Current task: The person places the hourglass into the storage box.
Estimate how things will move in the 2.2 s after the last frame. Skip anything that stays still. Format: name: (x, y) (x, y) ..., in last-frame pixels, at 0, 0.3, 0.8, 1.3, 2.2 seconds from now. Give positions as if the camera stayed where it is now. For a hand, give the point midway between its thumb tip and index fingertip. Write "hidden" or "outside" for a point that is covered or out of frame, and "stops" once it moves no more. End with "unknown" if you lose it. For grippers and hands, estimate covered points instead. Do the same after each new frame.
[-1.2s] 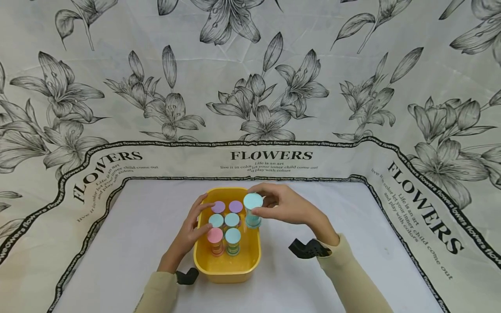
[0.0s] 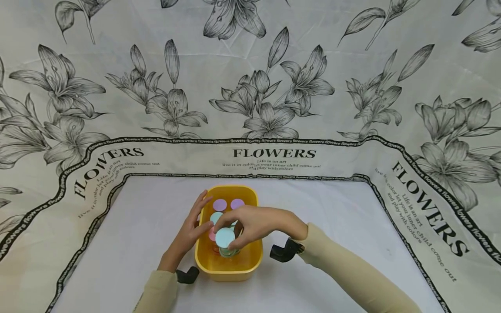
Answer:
teal hourglass: (226, 243) (225, 248) (225, 254) stops
right hand: (231, 242) (231, 247) (231, 254) (232, 258) (231, 252)

